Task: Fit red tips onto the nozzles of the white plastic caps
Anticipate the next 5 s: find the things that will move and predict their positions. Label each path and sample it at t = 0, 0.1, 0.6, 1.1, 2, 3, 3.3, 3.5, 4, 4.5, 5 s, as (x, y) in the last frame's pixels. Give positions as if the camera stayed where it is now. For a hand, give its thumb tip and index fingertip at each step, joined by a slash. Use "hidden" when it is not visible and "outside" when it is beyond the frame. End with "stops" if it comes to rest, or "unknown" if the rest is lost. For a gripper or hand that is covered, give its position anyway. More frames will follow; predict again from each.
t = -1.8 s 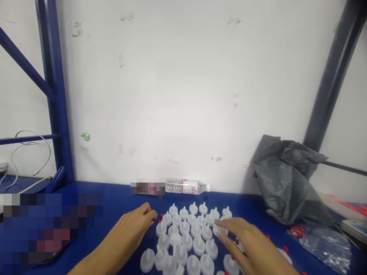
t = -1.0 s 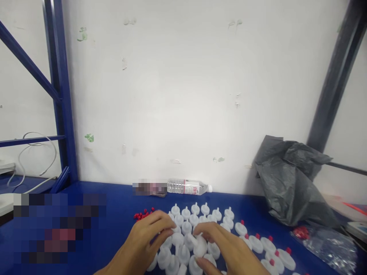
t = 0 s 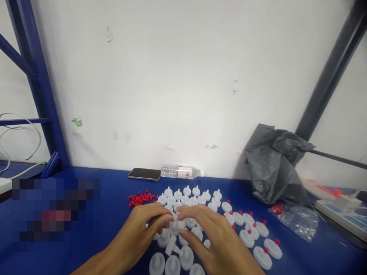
white plastic cap: (180, 222) (179, 222) (182, 220) (220, 209) (216, 211) (211, 216) (209, 217) stops
white plastic cap: (212, 207) (212, 207) (212, 207) (212, 207) (212, 207) (212, 207) (211, 208) (213, 204) (180, 223) (179, 218) (176, 222)
small red tip: hidden hidden hidden hidden hidden (156, 198) (157, 197) (157, 197) (173, 216) (172, 217) (171, 219)
left hand: (172, 214)/(170, 226) (170, 214)/(167, 232) (169, 216)/(168, 230) (145, 193)/(147, 196) (141, 203)/(142, 209) (151, 198)/(152, 201) (156, 199)/(156, 202) (156, 199)/(160, 198) (170, 215)/(176, 217) (170, 217)/(176, 217) (166, 220)/(170, 228)
right hand: (186, 232)/(177, 220) (185, 232)/(176, 216) (189, 229)/(175, 217) (218, 207)/(211, 207) (216, 212)/(210, 214) (208, 220)/(209, 206) (210, 216)/(208, 205) (212, 205)/(207, 198) (182, 232)/(177, 235) (185, 228)/(180, 231) (185, 230)/(181, 236)

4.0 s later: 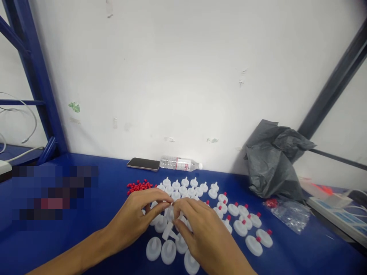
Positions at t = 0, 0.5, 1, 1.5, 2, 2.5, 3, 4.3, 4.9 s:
white plastic cap: (178, 210) (178, 205) (175, 209) (173, 211) (202, 186) (220, 184) (212, 200) hidden hidden
white plastic cap: (213, 194) (213, 194) (213, 194) (213, 194) (213, 194) (213, 194) hidden (185, 203) (184, 214)
small red tip: (171, 203) (170, 205) (169, 206) (181, 196) (194, 185) (205, 191) (214, 196) hidden hidden
small red tip: hidden hidden hidden hidden hidden hidden hidden (172, 200) (176, 216)
left hand: (168, 203)/(174, 205) (169, 204)/(174, 204) (164, 207)/(168, 215) (164, 210)/(161, 226) (153, 184)/(157, 189) (136, 180)/(131, 190) (136, 195)/(130, 201) (164, 207)/(177, 202) (171, 220)/(181, 216)
right hand: (179, 219)/(174, 221) (182, 215)/(178, 217) (183, 216)/(179, 222) (184, 218)/(173, 230) (205, 191)/(191, 183) (218, 179)/(220, 180) (211, 190)/(213, 194) (186, 209)/(182, 205) (183, 214)/(181, 211)

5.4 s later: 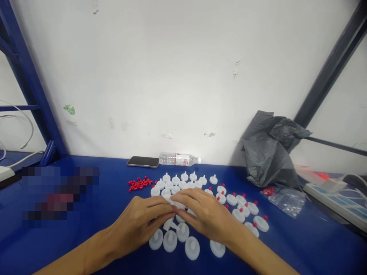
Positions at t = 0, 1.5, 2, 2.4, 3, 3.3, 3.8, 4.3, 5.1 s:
white plastic cap: (178, 204) (175, 201) (216, 170) (212, 182) (212, 186) stops
white plastic cap: (213, 180) (213, 180) (213, 180) (213, 179) (212, 178) (214, 171) (179, 200) (179, 200) (175, 206)
small red tip: hidden hidden (212, 167) (214, 178) (214, 180) stops
left hand: (169, 215)/(179, 211) (163, 202)/(168, 205) (149, 183)/(152, 182) (150, 185)/(152, 184) (151, 182)/(152, 183) (153, 179)/(156, 178) (167, 199)/(169, 198) (167, 202)/(171, 201) (167, 204)/(162, 219)
right hand: (179, 212)/(172, 201) (181, 210)/(171, 195) (213, 169)/(212, 169) (211, 178)/(213, 180) (210, 176)/(214, 185) (211, 171)/(210, 169) (181, 210)/(174, 202) (179, 209)/(174, 194) (181, 212)/(178, 219)

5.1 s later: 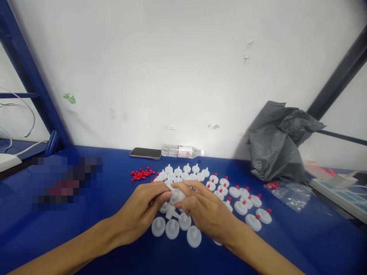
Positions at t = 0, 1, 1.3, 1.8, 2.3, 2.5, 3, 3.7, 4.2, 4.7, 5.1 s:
white plastic cap: (177, 196) (222, 165) (220, 172) stops
white plastic cap: (199, 195) (199, 195) (199, 195) (199, 195) (200, 196) (200, 190) (199, 180) (188, 186) (184, 190) (182, 192) (180, 196)
small red tip: hidden (219, 161) hidden hidden hidden hidden hidden (221, 169) stops
small red tip: hidden hidden hidden hidden hidden (150, 173) hidden hidden hidden (174, 193) (173, 198)
left hand: (168, 194)/(164, 208) (147, 175)/(149, 177) (147, 179)/(150, 179) (148, 180)/(151, 180) (148, 180)/(149, 182) (148, 175)/(151, 175) (157, 179)/(164, 176) (168, 194)/(176, 188) (167, 196)/(177, 191) (169, 196)/(175, 191) (163, 195)/(174, 198)
right hand: (183, 202)/(179, 209) (220, 162)/(220, 162) (221, 168)/(220, 170) (215, 164)/(212, 165) (195, 197)/(198, 196) (198, 188)/(200, 189) (194, 185)/(194, 179) (187, 194)/(185, 193) (181, 199)/(183, 194) (183, 198)/(188, 200) (188, 201)/(185, 208)

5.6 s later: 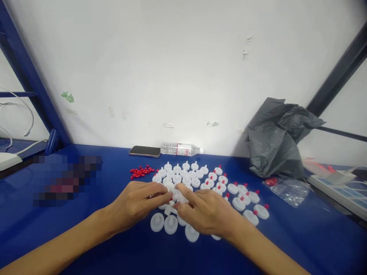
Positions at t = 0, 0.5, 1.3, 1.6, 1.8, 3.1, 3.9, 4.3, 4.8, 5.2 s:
white plastic cap: (179, 196) (198, 173) hidden hidden hidden hidden hidden hidden hidden (198, 192)
white plastic cap: (196, 183) (196, 183) (196, 183) (196, 183) (197, 181) (189, 188) (182, 189) (179, 189) (182, 187) (206, 168)
small red tip: (182, 181) (191, 170) hidden hidden hidden hidden hidden hidden hidden (200, 187)
small red tip: hidden hidden hidden hidden hidden hidden (173, 189) (171, 191) (173, 188) (199, 166)
left hand: (160, 198)/(171, 199) (153, 170)/(157, 168) (154, 177)/(158, 178) (156, 178)/(157, 179) (156, 180)/(159, 178) (162, 186)/(172, 182) (171, 193)/(176, 187) (169, 194)/(174, 193) (170, 192)/(175, 191) (152, 175)/(155, 175)
right hand: (183, 204)/(186, 213) (195, 175)/(192, 169) (196, 181)/(196, 181) (195, 181)/(194, 183) (198, 179)/(196, 180) (181, 196)/(186, 181) (180, 202)/(178, 184) (179, 201)/(177, 191) (185, 193)/(176, 192) (201, 171)/(200, 166)

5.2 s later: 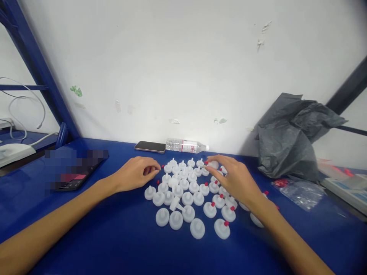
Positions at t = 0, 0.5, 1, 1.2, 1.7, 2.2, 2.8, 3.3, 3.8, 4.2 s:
white plastic cap: (213, 165) (205, 177) (201, 180) stops
white plastic cap: (205, 172) (205, 172) (205, 172) (205, 172) (211, 166) (195, 180) (185, 185) (186, 181) (216, 164) (210, 168)
small red tip: (206, 163) (204, 171) (203, 174) stops
small red tip: (159, 182) (159, 181) (160, 182) (161, 181) (165, 180) (170, 179) (177, 185) (178, 180) (211, 161) hidden
left hand: (158, 171)/(160, 171) (161, 182)/(160, 182) (161, 183)/(160, 182) (162, 183)/(161, 183) (158, 174)/(156, 176) (167, 182)/(170, 179) (174, 188)/(179, 182) (174, 181)/(178, 179) (158, 164)/(163, 161) (161, 169)/(163, 169)
right hand: (208, 168)/(207, 163) (204, 174)/(204, 174) (209, 168)/(205, 169) (207, 171)/(202, 175) (209, 167)/(206, 166) (195, 185)/(188, 175) (187, 197)/(185, 186) (190, 189)/(183, 183) (212, 163)/(210, 163) (210, 169)/(208, 169)

